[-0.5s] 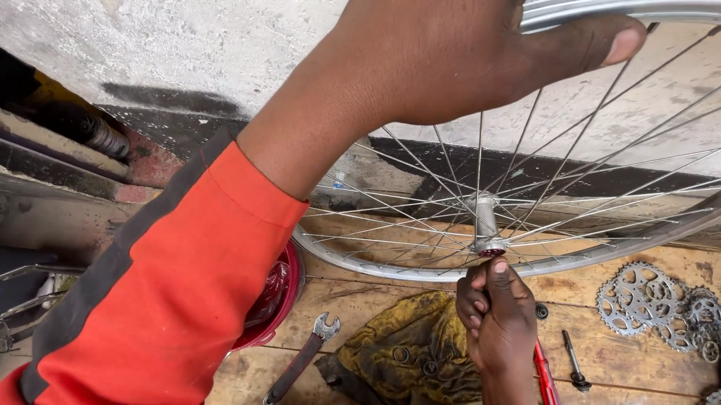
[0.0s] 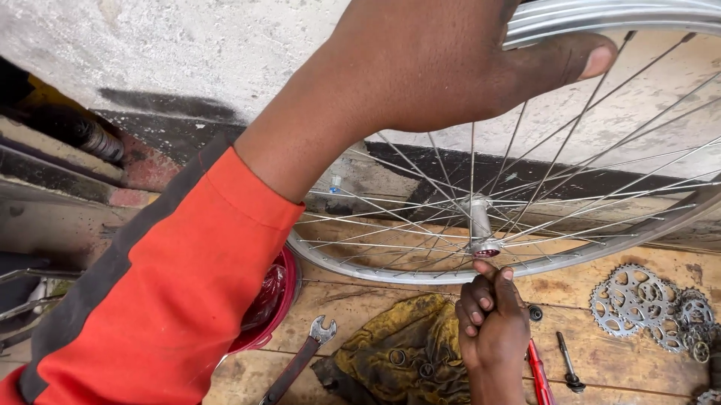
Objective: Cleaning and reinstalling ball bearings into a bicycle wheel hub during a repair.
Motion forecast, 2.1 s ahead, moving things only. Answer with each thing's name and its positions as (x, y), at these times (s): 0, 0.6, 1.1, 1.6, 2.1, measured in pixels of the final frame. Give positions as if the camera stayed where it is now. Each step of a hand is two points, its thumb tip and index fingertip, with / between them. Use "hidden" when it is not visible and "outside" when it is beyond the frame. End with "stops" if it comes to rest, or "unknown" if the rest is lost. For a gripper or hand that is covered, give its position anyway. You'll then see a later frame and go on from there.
silver spoked bicycle wheel: hidden (533, 224) (451, 229) (455, 217) (448, 222)
right hand: (506, 272)/(474, 267) (607, 251)/(586, 245) (564, 230)/(529, 209) (462, 314)/(441, 297) (462, 295)/(449, 278)

